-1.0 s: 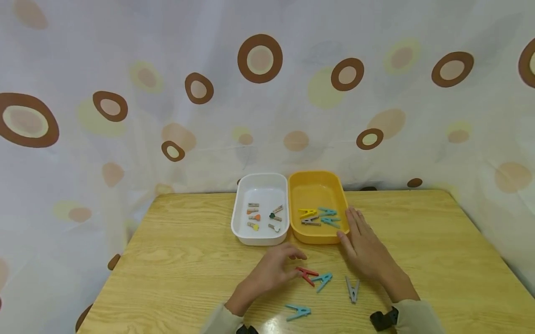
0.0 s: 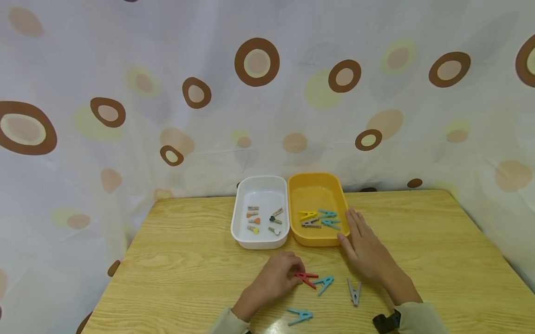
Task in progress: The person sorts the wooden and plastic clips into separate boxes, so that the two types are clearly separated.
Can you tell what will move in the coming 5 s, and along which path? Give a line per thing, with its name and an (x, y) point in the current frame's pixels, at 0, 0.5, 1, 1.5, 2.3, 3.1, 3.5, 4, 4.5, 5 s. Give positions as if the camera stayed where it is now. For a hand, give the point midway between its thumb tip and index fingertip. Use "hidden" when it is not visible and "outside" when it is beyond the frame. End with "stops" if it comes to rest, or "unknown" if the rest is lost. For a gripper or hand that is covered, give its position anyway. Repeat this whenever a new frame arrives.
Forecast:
red plastic clothespin: (306, 279) (303, 275) (302, 269) (306, 265) (296, 237) (299, 206) (307, 199) (309, 196) (309, 198) (306, 207)
left hand: (309, 273) (307, 271) (306, 265) (310, 262) (300, 235) (302, 206) (310, 198) stops

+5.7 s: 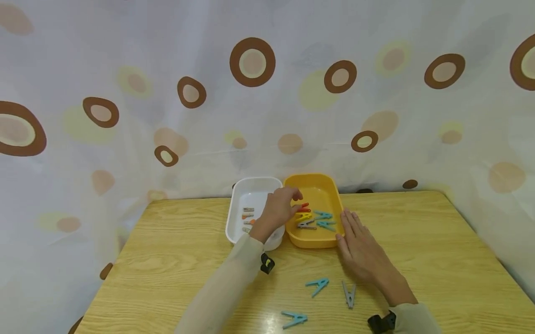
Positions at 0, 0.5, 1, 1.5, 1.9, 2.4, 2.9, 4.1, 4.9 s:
light blue plastic clothespin: (295, 318) (295, 318) (295, 318) (295, 318) (295, 318) (295, 318) (296, 317) (294, 305) (302, 258)
left hand: (307, 202) (306, 216) (302, 237) (292, 260) (292, 279) (298, 302) (299, 314) (297, 300) (306, 255)

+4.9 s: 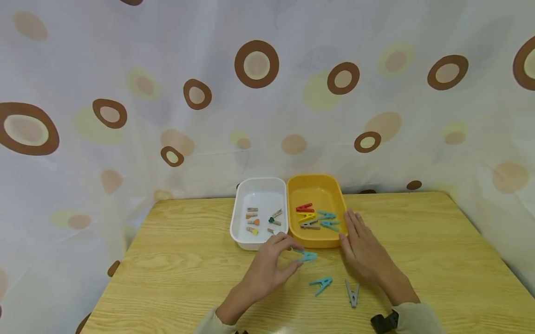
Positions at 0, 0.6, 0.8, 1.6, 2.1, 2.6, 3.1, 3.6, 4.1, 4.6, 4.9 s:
light blue plastic clothespin: (306, 256) (318, 225) (320, 218) (323, 196) (322, 197) (325, 195) (329, 201) (325, 208) stops
left hand: (309, 253) (319, 224) (320, 216) (325, 196) (324, 195) (328, 195) (331, 199) (333, 199) (330, 198) (324, 199) (321, 203)

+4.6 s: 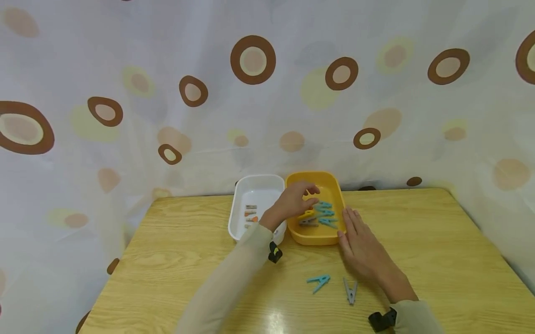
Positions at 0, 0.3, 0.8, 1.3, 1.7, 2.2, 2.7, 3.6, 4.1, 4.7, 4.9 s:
light blue plastic clothespin: (320, 281) (320, 281) (320, 281) (320, 281) (320, 281) (320, 281) (321, 281) (320, 281) (317, 274) (315, 263) (318, 263)
left hand: (323, 196) (319, 201) (317, 216) (305, 234) (305, 243) (319, 261) (325, 277) (320, 279) (317, 272) (314, 261) (317, 260)

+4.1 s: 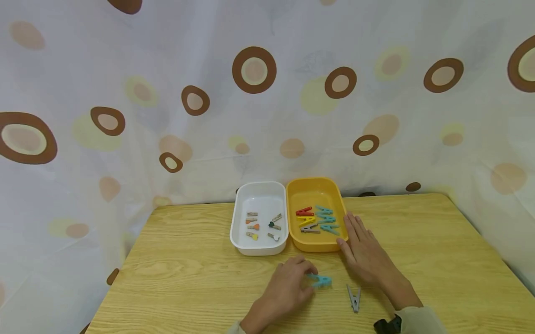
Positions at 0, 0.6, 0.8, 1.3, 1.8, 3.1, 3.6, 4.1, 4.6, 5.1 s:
light blue plastic clothespin: (320, 280) (318, 269) (321, 268) (313, 248) (313, 225) (311, 195) (308, 192) (306, 192) (302, 204) (302, 204)
left hand: (320, 278) (317, 268) (320, 266) (312, 244) (312, 224) (311, 195) stops

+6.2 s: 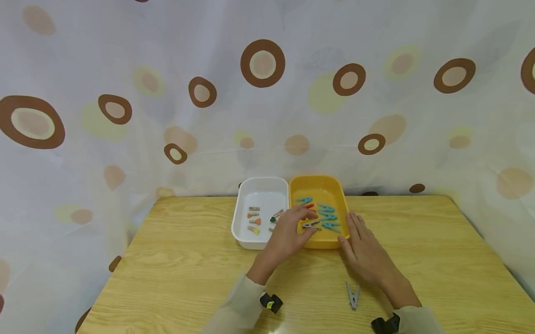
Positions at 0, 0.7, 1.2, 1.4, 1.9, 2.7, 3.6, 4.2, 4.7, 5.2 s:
gray plastic clothespin: (353, 297) (353, 297) (353, 297) (353, 297) (355, 299) (354, 301) (338, 276) (325, 256) (321, 233) (324, 213)
left hand: (322, 221) (339, 260) (349, 277) (352, 284) (352, 290) (348, 289) (334, 270) (323, 251) (317, 229) (321, 211)

